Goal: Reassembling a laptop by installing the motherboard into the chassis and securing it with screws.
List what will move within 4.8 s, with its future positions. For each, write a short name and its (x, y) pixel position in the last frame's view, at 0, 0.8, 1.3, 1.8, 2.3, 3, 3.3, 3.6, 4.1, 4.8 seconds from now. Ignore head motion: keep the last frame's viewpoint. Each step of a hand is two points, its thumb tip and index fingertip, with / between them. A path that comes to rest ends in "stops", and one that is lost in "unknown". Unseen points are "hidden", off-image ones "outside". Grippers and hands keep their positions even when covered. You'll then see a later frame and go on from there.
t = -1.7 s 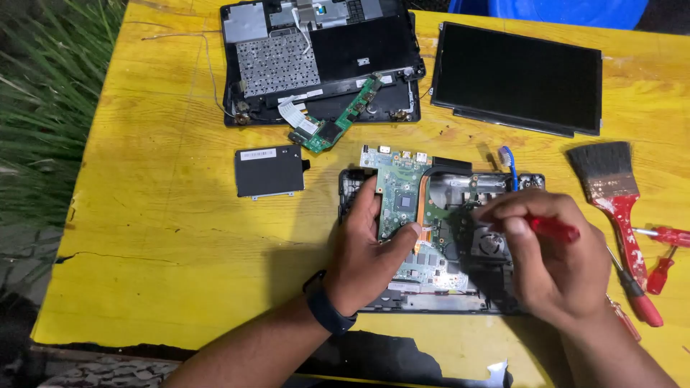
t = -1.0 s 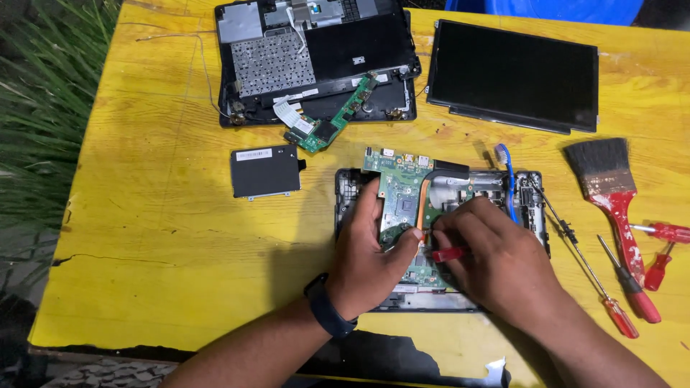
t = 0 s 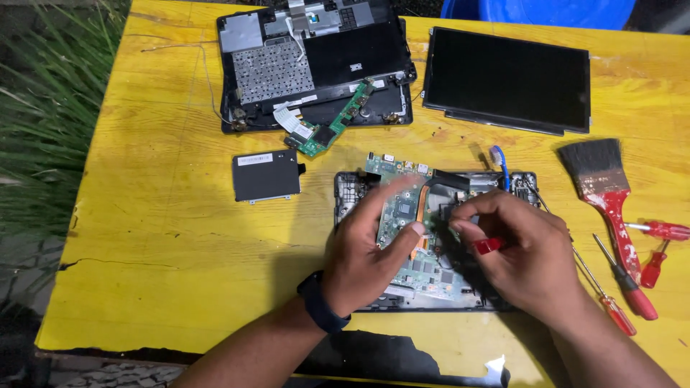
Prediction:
green laptop motherboard with copper heat pipe: (416, 222) (425, 229) (427, 232) (428, 236) (428, 235) (417, 224) (414, 220) (414, 221) (409, 219) (406, 216)
small red screwdriver: (486, 246) (484, 251) (550, 227) (507, 230) (500, 232) (490, 234) (487, 232) (494, 228) (509, 219) (487, 224)
left hand: (417, 225)/(416, 180) (437, 245)/(433, 240) (430, 232)/(431, 229) (434, 235)/(435, 233) (434, 236)/(434, 233) (421, 225)/(423, 218) (422, 227)/(423, 221) (424, 226)/(419, 216) (408, 208)/(416, 205) (397, 212)/(408, 195)
right hand: (455, 229)/(458, 220) (444, 253)/(454, 237) (546, 235)/(494, 208) (486, 241)/(481, 225) (472, 246)/(471, 229) (463, 239)/(444, 223) (458, 238)/(440, 222) (467, 233)/(440, 222) (480, 219)/(454, 216) (460, 227)/(439, 222)

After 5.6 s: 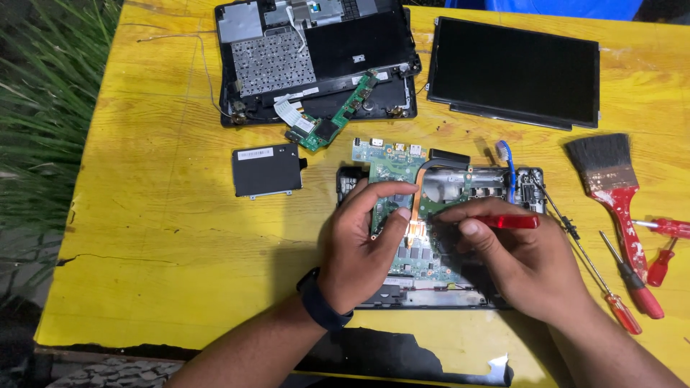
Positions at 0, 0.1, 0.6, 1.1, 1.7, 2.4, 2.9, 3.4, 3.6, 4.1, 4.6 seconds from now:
green laptop motherboard with copper heat pipe: (411, 211) (410, 211) (410, 211) (408, 211) (413, 214) (382, 186) (395, 197) (397, 200) stops
small red screwdriver: (492, 222) (490, 222) (488, 230) (486, 232) (495, 239) (468, 228) (475, 232) stops
long screwdriver with translucent red-orange handle: (586, 258) (586, 258) (586, 258) (586, 258) (586, 258) (586, 258) (586, 258) (586, 258) (586, 258) (620, 263) outside
left hand: (400, 211)/(412, 193) (402, 211)/(413, 193) (412, 216)/(413, 195) (416, 220)/(415, 196) (428, 229)/(427, 223) (391, 186)/(391, 177) (403, 197)/(407, 192) (403, 200)/(410, 192) (404, 200)/(410, 195) (402, 198)/(408, 193) (401, 195)/(408, 187)
right hand: (464, 224)/(444, 220) (462, 224)/(444, 219) (459, 232)/(444, 219) (457, 236)/(443, 218) (461, 243)/(445, 223) (472, 238)/(469, 222) (573, 211)/(594, 208) (553, 218)/(554, 210) (591, 211)/(595, 200) (573, 268)/(575, 255) (648, 277)/(629, 269)

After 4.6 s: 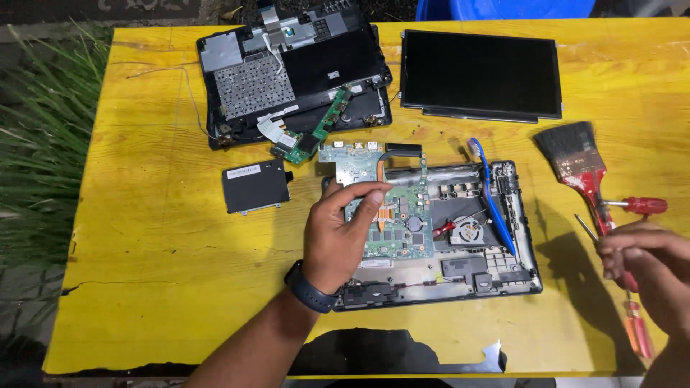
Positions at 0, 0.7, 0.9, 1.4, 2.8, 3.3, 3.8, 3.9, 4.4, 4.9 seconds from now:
long screwdriver with translucent red-orange handle: (625, 289) (571, 200) (546, 203) (556, 206) (526, 179) (522, 195) (521, 196) (521, 198) (537, 192) (554, 195)
left hand: (380, 197)/(387, 189) (384, 201)/(394, 192) (387, 204)/(396, 194) (390, 206)/(399, 203) (379, 203)/(386, 186) (384, 204)/(386, 190) (383, 204)/(384, 189) (382, 202)/(384, 188) (384, 208)/(389, 190) (382, 209)/(359, 155)
right hand: (626, 254)/(607, 248) (572, 197)/(561, 188) (543, 197)/(528, 199) (531, 208)/(522, 204) (538, 180)/(531, 184) (516, 199)/(512, 207) (517, 201)/(512, 204) (513, 205)/(509, 206) (522, 195)/(516, 201) (530, 190)/(522, 196)

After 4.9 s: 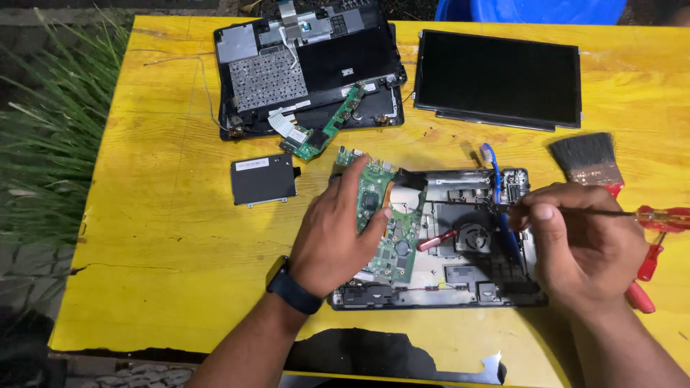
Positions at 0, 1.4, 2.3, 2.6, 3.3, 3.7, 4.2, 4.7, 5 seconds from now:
long screwdriver with translucent red-orange handle: (561, 209) (522, 237) (523, 235) (526, 237) (526, 236) (535, 236) stops
left hand: (385, 211)/(365, 156) (367, 227)/(382, 218) (381, 233)/(371, 245) (382, 233)/(373, 242) (374, 221)/(375, 227) (389, 221)/(387, 216) (392, 219)/(387, 214) (390, 212)/(386, 206) (399, 225)/(407, 218)
right hand: (539, 201)/(530, 207) (492, 234)/(489, 239) (492, 234)/(501, 254) (493, 235)/(501, 250) (494, 236)/(494, 245) (527, 234)/(523, 227) (555, 238)/(545, 230) (549, 240)/(539, 234) (543, 236)/(537, 232)

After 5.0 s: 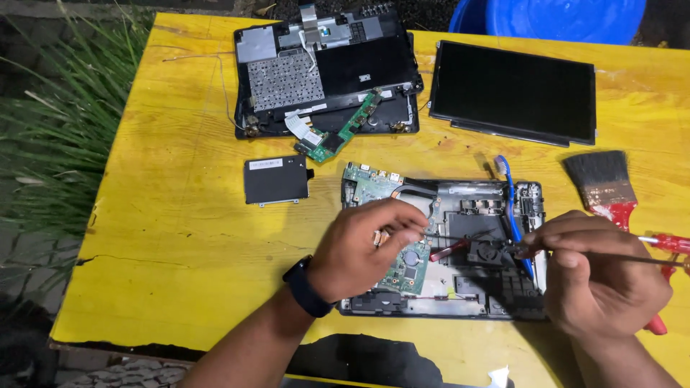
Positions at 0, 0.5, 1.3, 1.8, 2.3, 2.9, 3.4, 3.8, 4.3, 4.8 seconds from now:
long screwdriver with translucent red-orange handle: (561, 250) (477, 179) (435, 175) (433, 180) (444, 196) (445, 209) stops
left hand: (416, 231)/(424, 224) (400, 233)/(403, 239) (382, 227)/(388, 237) (406, 240)/(399, 230) (395, 227)/(401, 238) (402, 231)/(407, 239) (405, 233)/(406, 239) (400, 231)/(409, 238) (406, 233)/(402, 239) (401, 231)/(403, 240)
right hand: (565, 249)/(557, 244) (449, 204)/(447, 200) (411, 205)/(420, 200) (407, 212)/(431, 209) (427, 215)/(420, 202) (427, 233)/(418, 219) (422, 245)/(415, 227) (427, 235)/(416, 222) (425, 242)/(414, 228) (423, 234)/(417, 229)

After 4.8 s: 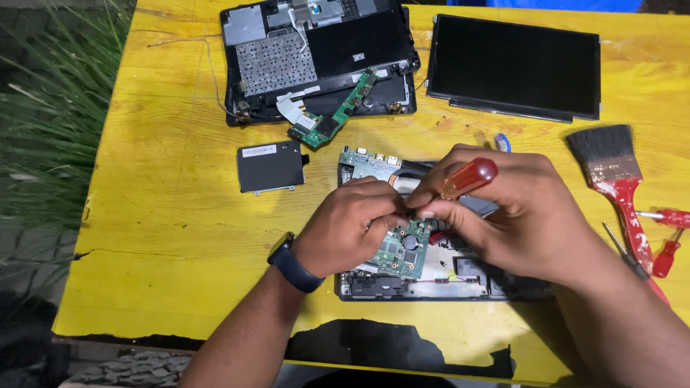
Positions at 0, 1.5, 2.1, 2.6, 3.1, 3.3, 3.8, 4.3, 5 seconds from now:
long screwdriver with translucent red-orange handle: (444, 194) (432, 201) (435, 207) (433, 207) (437, 208) (439, 218) (453, 205) (456, 213) (459, 196)
left hand: (400, 214)/(402, 223) (393, 228)/(386, 236) (381, 221)/(376, 225) (375, 225)/(385, 226) (382, 222)/(373, 235) (394, 237)/(381, 237) (374, 221)/(380, 227) (364, 225)/(380, 224) (370, 226)/(380, 223)
right hand: (423, 215)/(416, 210) (410, 236)/(409, 220) (412, 234)/(411, 230) (401, 231)/(403, 221) (398, 248)/(408, 220) (398, 245)/(416, 232) (402, 237)/(430, 230) (409, 233)/(406, 228) (424, 208)/(410, 222)

